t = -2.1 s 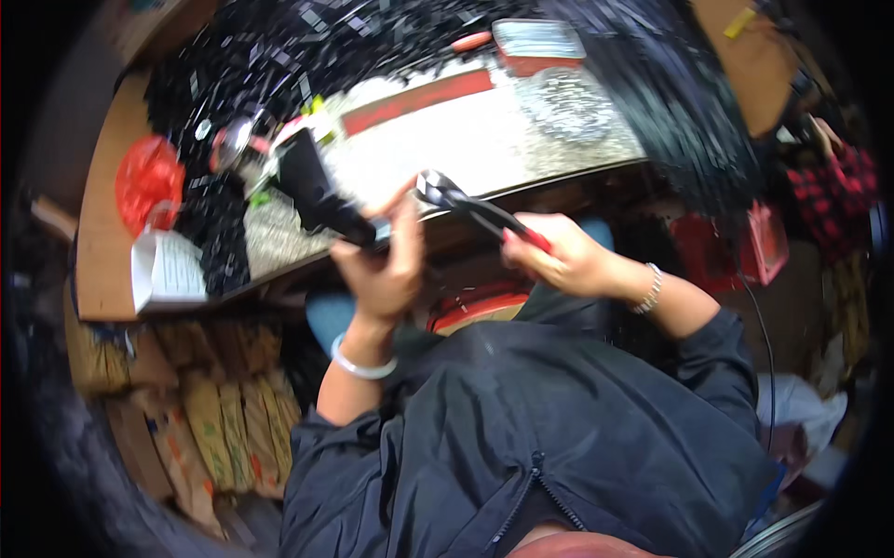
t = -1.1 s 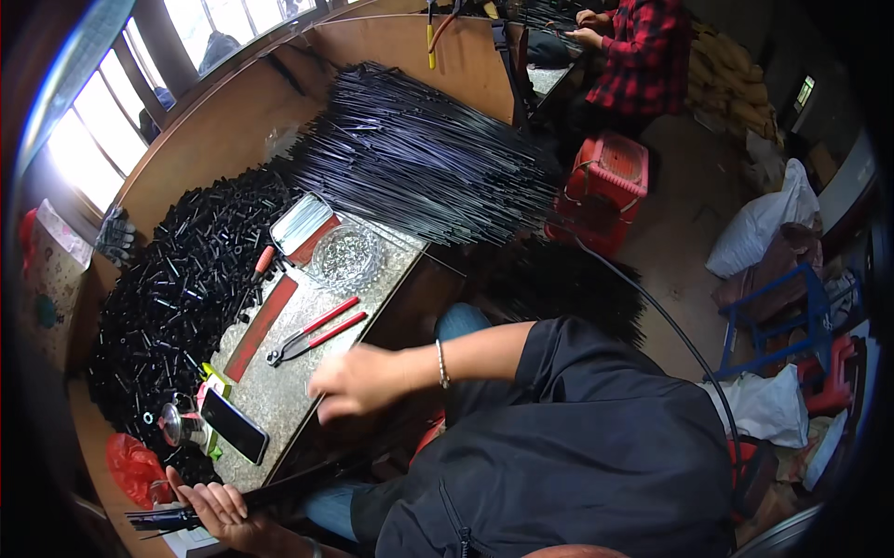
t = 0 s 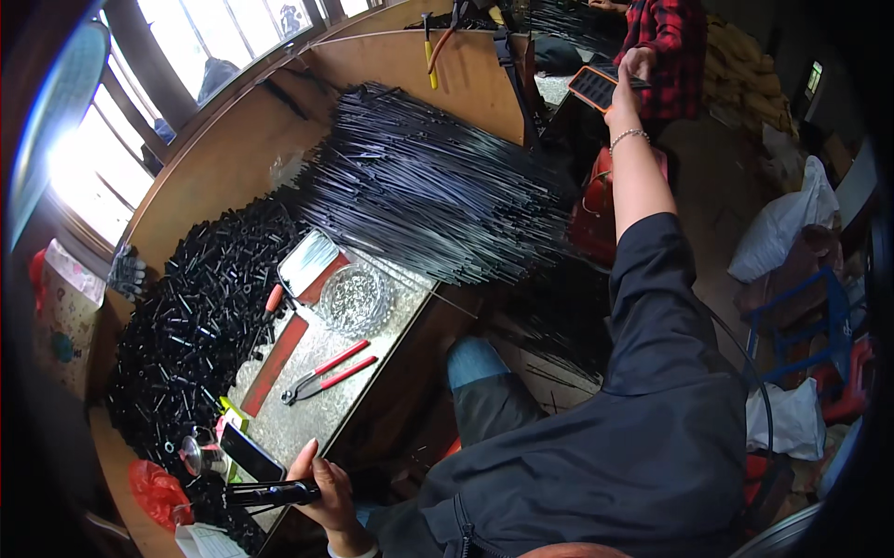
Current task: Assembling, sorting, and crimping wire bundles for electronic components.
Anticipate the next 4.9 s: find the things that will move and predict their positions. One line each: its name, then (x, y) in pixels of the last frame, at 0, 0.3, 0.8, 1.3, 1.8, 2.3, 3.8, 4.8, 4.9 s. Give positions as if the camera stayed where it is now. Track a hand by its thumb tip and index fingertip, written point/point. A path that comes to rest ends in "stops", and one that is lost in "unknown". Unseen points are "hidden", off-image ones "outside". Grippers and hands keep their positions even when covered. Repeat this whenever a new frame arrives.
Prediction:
bundle of black umbrella ribs: (291, 492) (298, 474) (280, 469) (241, 516) (235, 416) (252, 402) (276, 476) stops
black and orange memory card case: (601, 86) (603, 83) (390, 418) (430, 330) (442, 331) (428, 360) (399, 481) stops
red and blue microSD card: hidden hidden (328, 396) (376, 289) (395, 290) (381, 329) (375, 464) stops
left hand: (313, 457)/(307, 442) (330, 441)/(324, 422) (318, 445)/(307, 427) (138, 527)/(128, 505) (190, 493)/(185, 483) (213, 476)/(217, 459) (375, 476)/(375, 464) stops
right hand: (618, 64)/(616, 78) (619, 83)/(616, 87) (400, 387)/(386, 387) (445, 310)/(428, 309) (460, 305)/(440, 309) (440, 332)/(422, 335) (378, 466)/(374, 460) stops

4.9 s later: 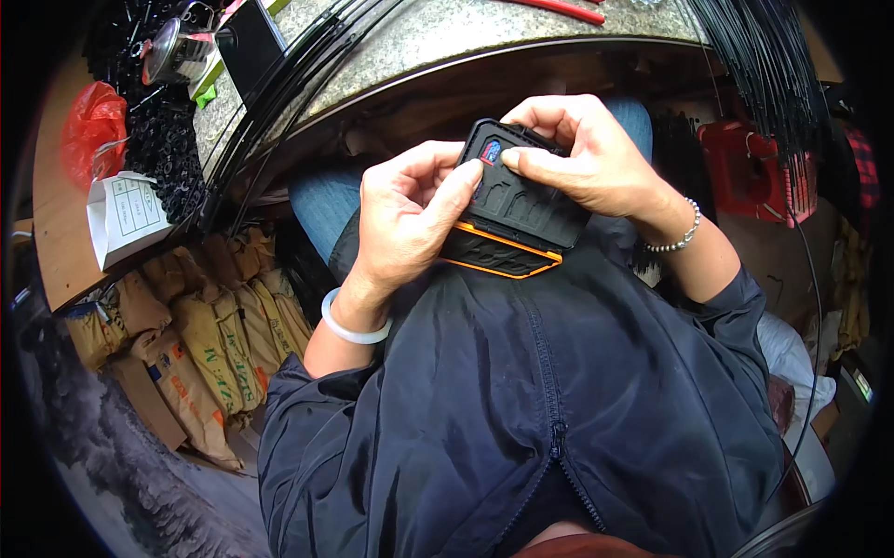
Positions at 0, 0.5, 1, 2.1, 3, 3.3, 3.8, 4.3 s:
black and orange memory card case: (511, 204) (513, 207) (511, 211) (511, 210) (598, 158) (626, 134) (793, 105) (849, 141)
red and blue microSD card: (490, 151) (491, 157) (489, 161) (494, 152) (632, 115) (654, 88) (819, 94) hidden
left hand: (477, 171)/(483, 154) (477, 176)/(483, 158) (475, 181)/(481, 163) (480, 170)/(490, 159) (550, 67)/(563, 84) (578, 34)/(586, 50) (779, 7)/(761, 21) (740, 7)/(713, 6)
right hand: (505, 160)/(497, 146) (506, 167)/(493, 153) (505, 170)/(498, 158) (516, 154)/(506, 126) (663, 129)/(658, 103) (741, 132)/(691, 85) (831, 158)/(820, 128) (860, 184)/(856, 169)

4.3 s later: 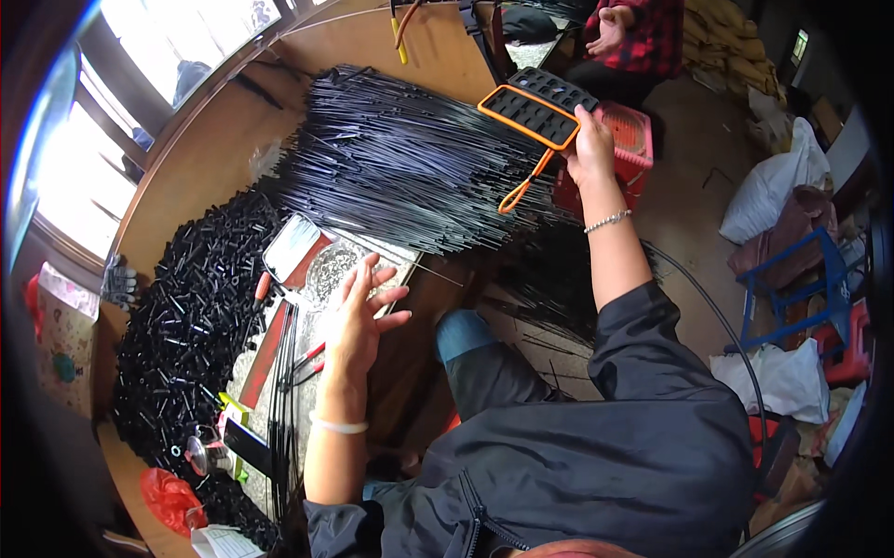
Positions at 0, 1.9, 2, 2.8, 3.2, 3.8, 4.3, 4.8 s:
bundle of black umbrella ribs: (284, 412) (284, 412) (284, 412) (295, 425) (297, 428) (312, 445) (331, 427) (312, 450)
left hand: (361, 266)/(375, 257) (405, 415)/(422, 393) (399, 421)/(415, 400) (302, 432)/(266, 418) (288, 419)/(279, 411) (302, 454)/(285, 433) (384, 482)/(355, 458) (269, 518)/(254, 498)
right hand: (578, 106)/(565, 105) (465, 464)/(452, 459) (479, 508)/(452, 513) (383, 432)/(361, 426) (391, 417)/(380, 414) (308, 397)/(304, 387) (361, 332)/(355, 353) (386, 326)/(370, 351)

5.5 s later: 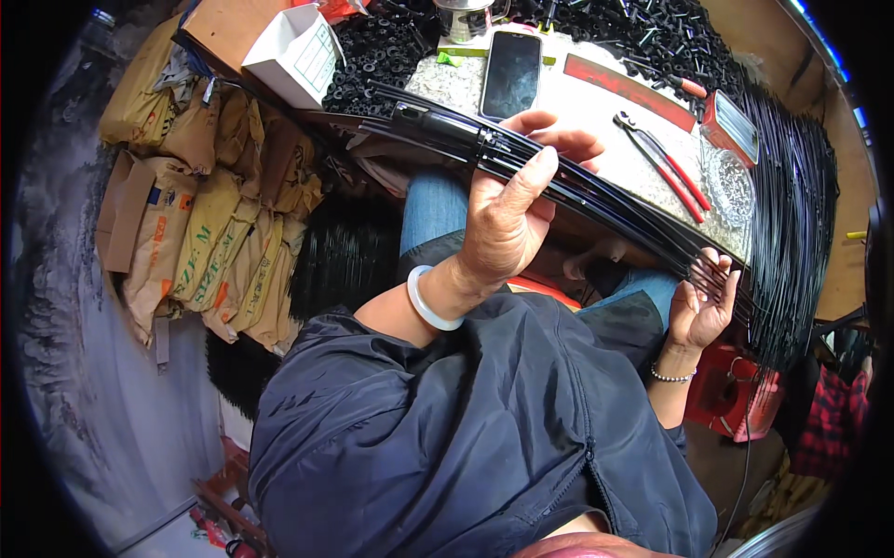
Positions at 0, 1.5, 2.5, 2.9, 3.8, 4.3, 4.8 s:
bundle of black umbrella ribs: (573, 181) (584, 135) (588, 163) (595, 166) (629, 179) (615, 184) (623, 176)
left hand: (545, 155)/(549, 112) (627, 147)/(631, 123) (625, 167)/(644, 143) (627, 174)/(647, 156) (659, 211)/(677, 179) (643, 200)/(659, 193) (666, 224)/(673, 174)
right hand: (737, 274)/(725, 261) (728, 191)/(733, 190) (726, 190)/(730, 191) (732, 186)/(735, 188) (650, 212)/(667, 201) (673, 201)/(688, 193) (635, 210)/(657, 196)

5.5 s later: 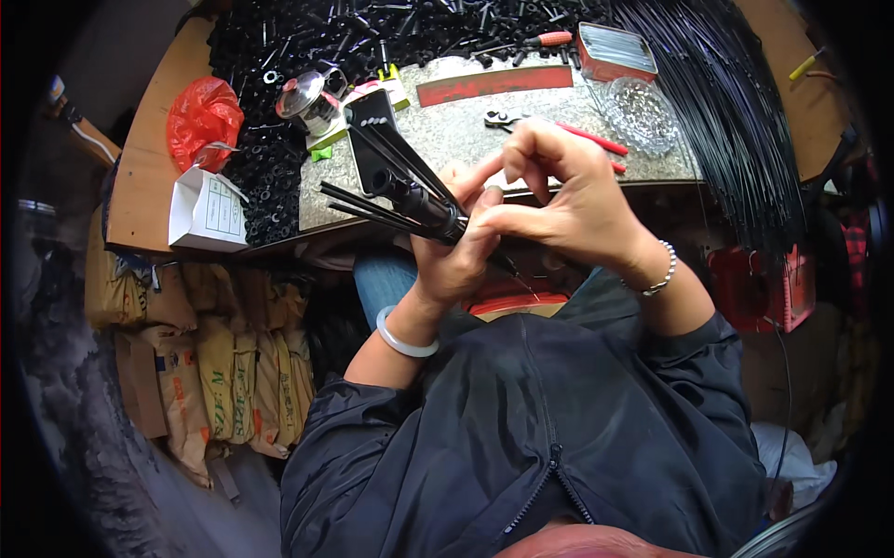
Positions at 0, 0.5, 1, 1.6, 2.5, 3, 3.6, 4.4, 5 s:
red-handled pliers: (552, 134) (546, 129) (542, 149) (547, 241) (543, 228) (528, 227) (536, 156) (578, 151) (578, 151)
bundle of black umbrella ribs: (430, 212) (410, 193) (378, 223) (426, 201) (440, 194) (422, 193) (340, 196) (543, 324) (573, 236)
left hand: (495, 206)/(492, 158) (471, 178)/(478, 143) (421, 184)/(427, 154) (477, 185)/(487, 149) (485, 197)/(496, 158) (472, 186)/(486, 150) (386, 162)/(395, 128) (333, 269)/(348, 244) (594, 233)/(601, 173)
right hand: (494, 206)/(531, 179) (575, 151)/(583, 138) (567, 185)/(573, 191) (604, 278)/(624, 279) (606, 267)/(628, 269) (581, 271)/(597, 269) (580, 198)/(586, 183) (677, 333)/(636, 249) (525, 249)/(530, 251)

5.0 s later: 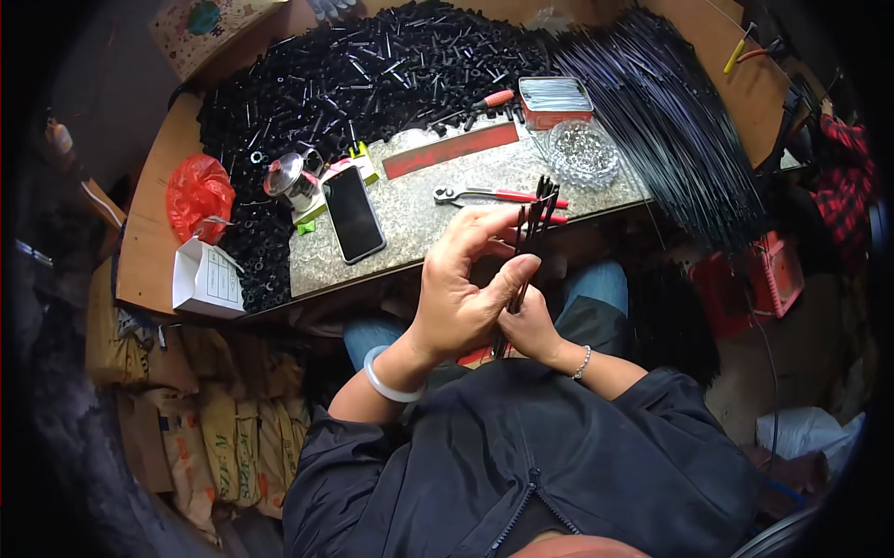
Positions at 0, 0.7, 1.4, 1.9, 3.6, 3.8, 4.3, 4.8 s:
bundle of black umbrella ribs: (520, 272) (514, 267) (555, 296) (534, 306) (502, 257) (501, 258) (498, 265) (487, 265)
small black plastic notched ring: hidden hidden hidden hidden hidden (258, 237) (464, 150) (471, 178)
left hand: (525, 263)/(522, 213) (502, 251)/(508, 232) (457, 268)/(461, 258) (484, 280)/(482, 264) (262, 260)/(253, 256) (257, 237)/(256, 226) (436, 154)/(458, 121) (436, 180)/(467, 144)
right hand: (486, 293)/(493, 294) (548, 198)/(491, 196) (607, 283)/(579, 273) (568, 297)/(521, 269) (495, 246)/(503, 229) (492, 248)/(490, 226) (493, 251)/(486, 238) (487, 253)/(478, 239)

